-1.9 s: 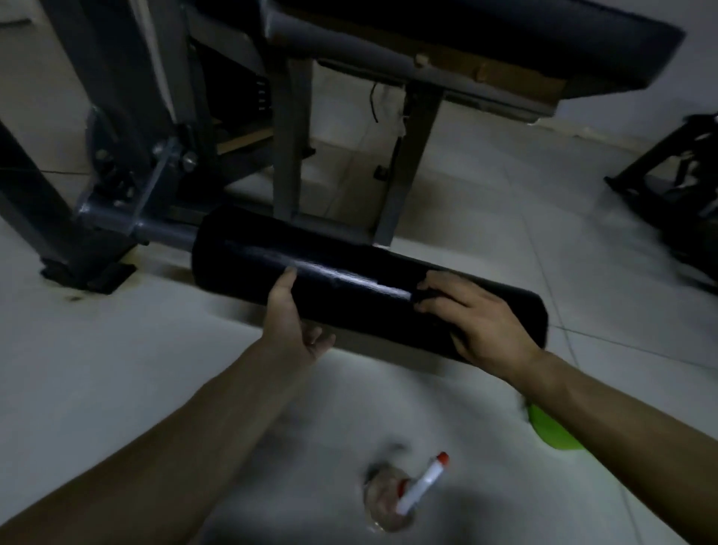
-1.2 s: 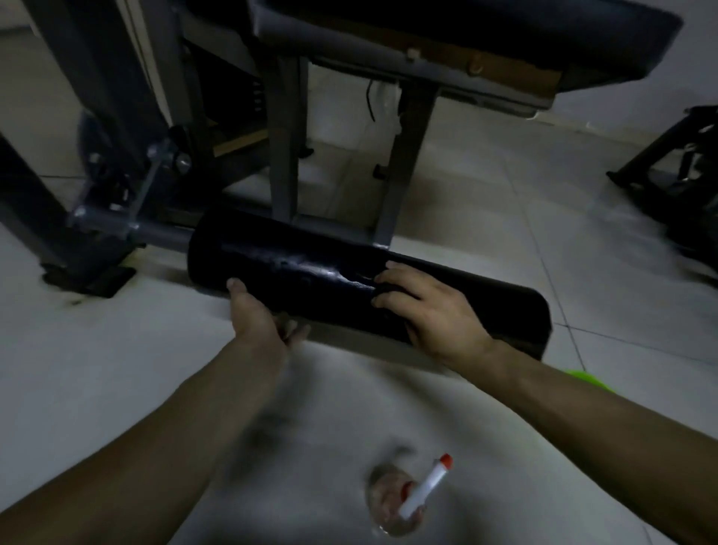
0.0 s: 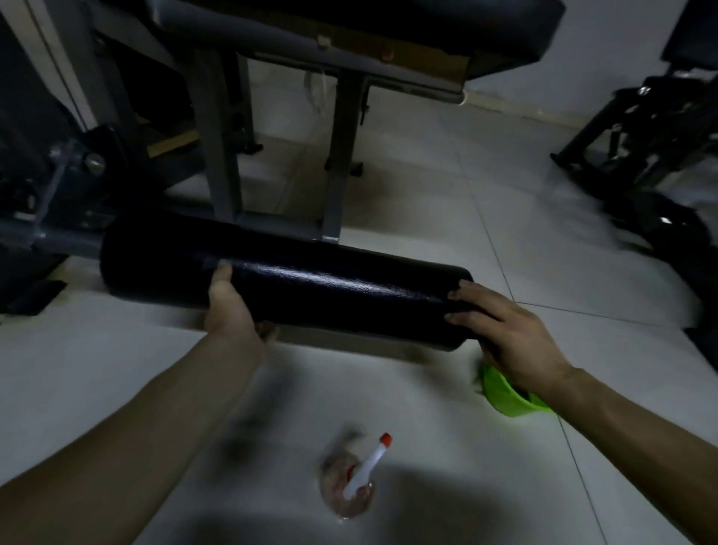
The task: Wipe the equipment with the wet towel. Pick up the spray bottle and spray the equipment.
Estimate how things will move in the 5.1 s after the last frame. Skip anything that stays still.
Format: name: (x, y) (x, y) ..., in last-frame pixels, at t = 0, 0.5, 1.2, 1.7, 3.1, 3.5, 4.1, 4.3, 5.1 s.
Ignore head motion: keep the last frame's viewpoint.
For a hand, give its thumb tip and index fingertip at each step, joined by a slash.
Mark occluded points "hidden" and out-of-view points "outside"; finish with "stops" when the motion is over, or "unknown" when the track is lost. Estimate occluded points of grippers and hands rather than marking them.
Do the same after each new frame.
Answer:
dark towel: (467, 315) (283, 279) (276, 272) (460, 312) (472, 316) (464, 375) (578, 356) outside hidden
clear pink spray bottle with white and red trigger: (351, 482) (351, 482) (351, 482) (351, 482) (351, 482) (381, 459) (443, 413) (685, 266) hidden
black padded roller: (287, 281) (305, 281) (307, 276) (288, 281) (307, 266) stops
left hand: (235, 257)/(251, 281) (148, 262)/(198, 275) (195, 264)/(230, 286) (213, 251)/(214, 281) (384, 361)/(387, 361) unknown
right hand: (481, 315)/(452, 315) (272, 281)/(270, 279) (268, 271)/(262, 273) (480, 319)/(445, 310) (491, 331)/(457, 320) (468, 389)/(447, 371) (608, 365)/(575, 352) outside unknown

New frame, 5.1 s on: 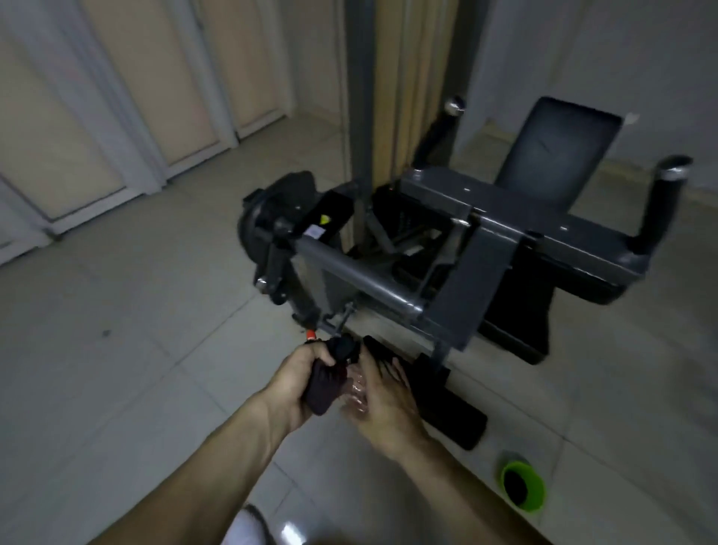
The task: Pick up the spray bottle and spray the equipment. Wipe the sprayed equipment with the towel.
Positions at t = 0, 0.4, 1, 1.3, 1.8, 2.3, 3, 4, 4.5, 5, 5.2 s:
dark towel: (325, 380) (145, 296) (190, 214) (190, 205) (214, 183) (245, 174) (268, 182) (282, 238) (285, 249) (276, 259) (289, 245)
clear pink spray bottle with white and red trigger: (352, 384) (264, 330) (271, 279) (259, 294) (235, 275) (309, 194) (326, 203) stops
left hand: (335, 365)/(345, 361) (142, 284)/(160, 272) (192, 203)/(207, 201) (197, 195)/(209, 191) (222, 177)/(227, 178) (258, 170)/(255, 169) (276, 182)/(275, 184) (274, 239)/(281, 236) stops
right hand: (345, 410)/(361, 339) (231, 333)/(254, 281) (259, 247)/(270, 232) (255, 241)/(261, 252) (246, 231)/(249, 236) (301, 158)/(319, 161) (291, 177)/(325, 183) (278, 239)/(291, 237) (295, 245)/(291, 244) (283, 259)/(284, 263) (298, 242)/(294, 241)

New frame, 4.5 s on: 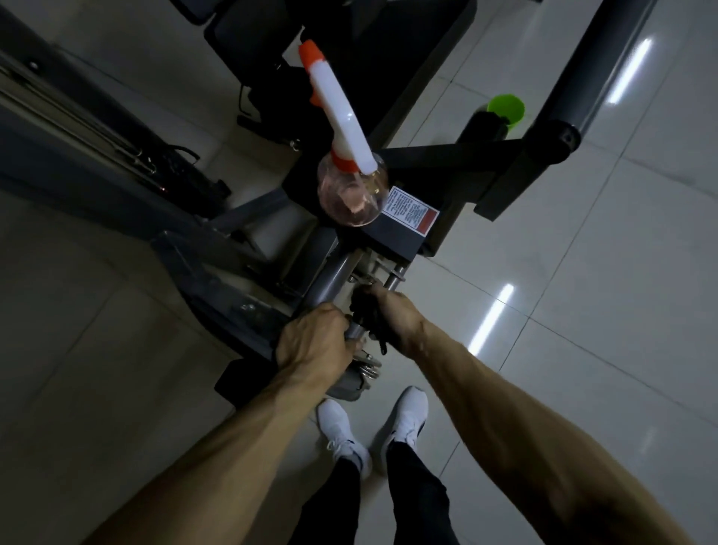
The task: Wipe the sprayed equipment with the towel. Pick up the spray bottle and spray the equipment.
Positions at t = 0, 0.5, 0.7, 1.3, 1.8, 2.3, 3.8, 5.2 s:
dark towel: (370, 312) (407, 318) (364, 305) (373, 313) (355, 313) (364, 334) (421, 374) (416, 369)
clear pink spray bottle with white and red trigger: (351, 175) (351, 175) (351, 175) (351, 175) (351, 175) (351, 175) (351, 175) (462, 348)
left hand: (361, 334)/(345, 323) (361, 336)/(344, 330) (363, 335)/(344, 325) (362, 335)/(345, 325) (359, 333)/(341, 326) (351, 335)/(341, 323) (400, 393)/(379, 349) (401, 368)/(405, 362)
right hand: (366, 292)/(354, 306) (408, 303)/(412, 303) (360, 288)/(352, 298) (376, 297)/(377, 316) (346, 304)/(357, 311) (363, 308)/(360, 335) (441, 371)/(430, 351) (441, 353)/(440, 341)

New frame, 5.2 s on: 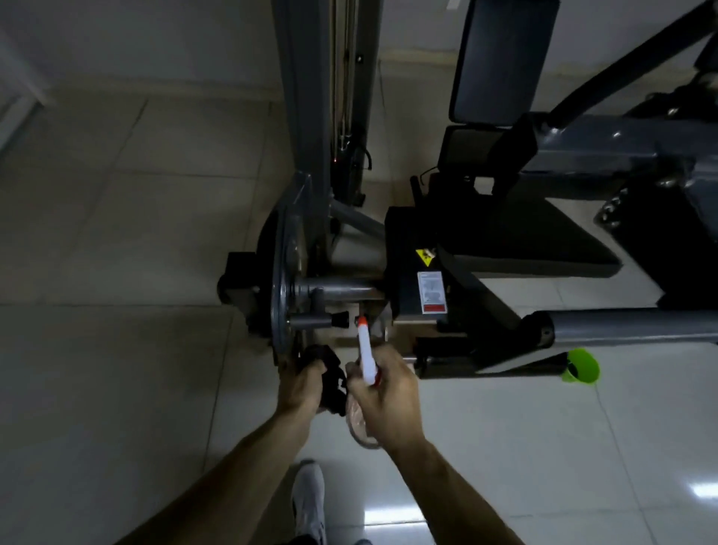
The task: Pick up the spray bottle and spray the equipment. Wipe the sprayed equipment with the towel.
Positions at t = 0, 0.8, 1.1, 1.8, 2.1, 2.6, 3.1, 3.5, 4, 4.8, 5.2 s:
dark towel: (328, 378) (330, 344) (341, 364) (337, 380) (333, 346) (333, 295) (336, 297) (339, 304) (337, 294) (339, 294) (325, 305)
clear pink spray bottle with white and red trigger: (366, 400) (355, 375) (373, 394) (354, 394) stops
left hand: (321, 366)/(327, 365) (330, 344)/(327, 337) (336, 359)/(340, 358) (336, 376)/(339, 378) (334, 347)/(335, 345) (336, 294)/(339, 291) (341, 292)/(341, 292) (335, 299)/(335, 297) (340, 290)/(343, 291) (342, 294)/(341, 289) (330, 305)/(330, 300)
right hand: (352, 374)/(361, 368) (345, 350)/(345, 351) (368, 385)/(373, 380) (357, 396)/(361, 386) (362, 336)/(397, 318) (368, 315)/(389, 307) stops

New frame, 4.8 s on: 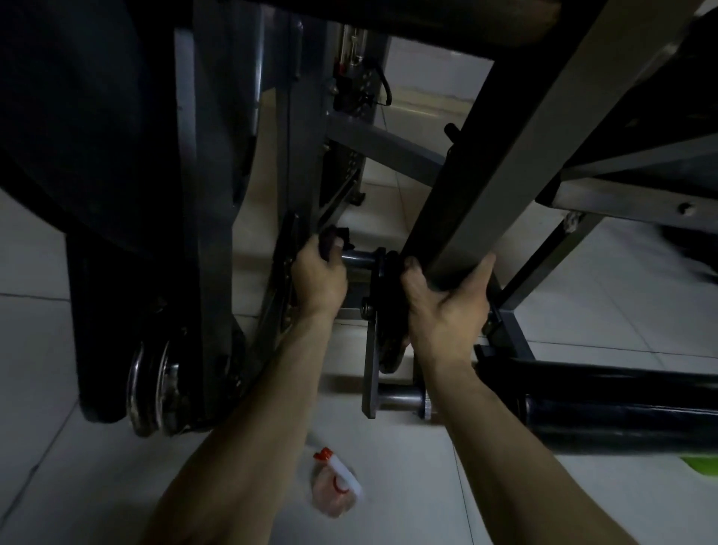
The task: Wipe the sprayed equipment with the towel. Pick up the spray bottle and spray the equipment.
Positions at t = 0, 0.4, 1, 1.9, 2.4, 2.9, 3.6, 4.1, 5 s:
dark towel: (333, 244) (301, 265) (331, 261) (353, 248) (325, 342) (309, 433) hidden hidden hidden
clear pink spray bottle with white and red trigger: (335, 487) (335, 487) (335, 487) (335, 487) (335, 487) (329, 489) outside hidden hidden
left hand: (339, 242)/(339, 237) (313, 264)/(313, 258) (314, 235)/(336, 246) (364, 277)/(374, 253) (307, 337)/(307, 314) (301, 409)/(302, 416) unknown
right hand: (413, 260)/(455, 246) (411, 259)/(457, 245) (411, 259)/(457, 240) (413, 262)/(459, 244) (406, 288)/(464, 271) (333, 484)/(345, 463) unknown

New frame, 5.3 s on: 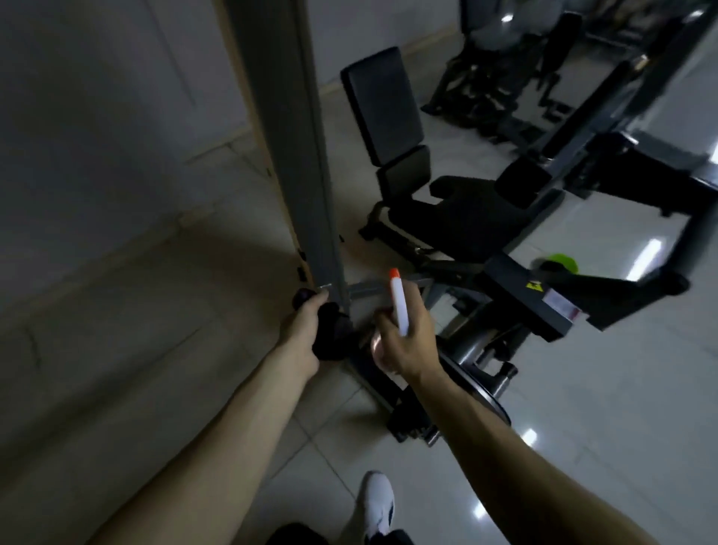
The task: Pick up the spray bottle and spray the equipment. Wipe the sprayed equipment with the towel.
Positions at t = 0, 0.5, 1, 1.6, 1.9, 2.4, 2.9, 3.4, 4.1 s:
dark towel: (328, 328) (372, 362) (337, 389) (296, 349) (278, 344) (292, 363) (400, 485) (421, 448) (419, 452)
clear pink spray bottle with white and red trigger: (387, 337) (374, 457) (304, 475) (341, 378) (357, 344) (361, 348) stops
left hand: (336, 289)/(335, 306) (403, 341)/(397, 353) (363, 373)/(361, 380) (317, 329)/(313, 339) (298, 327)/(293, 336) (317, 340)/(308, 358) (394, 430)/(393, 405) (422, 425)/(411, 392) (417, 423)/(411, 391)
right hand: (380, 316)/(384, 291) (408, 415)/(414, 417) (350, 448)/(334, 453) (337, 363)/(351, 358) (349, 337)/(358, 330) (346, 362)/(369, 352) (410, 475)/(425, 483) (426, 442)/(433, 435) (428, 440)/(433, 439)

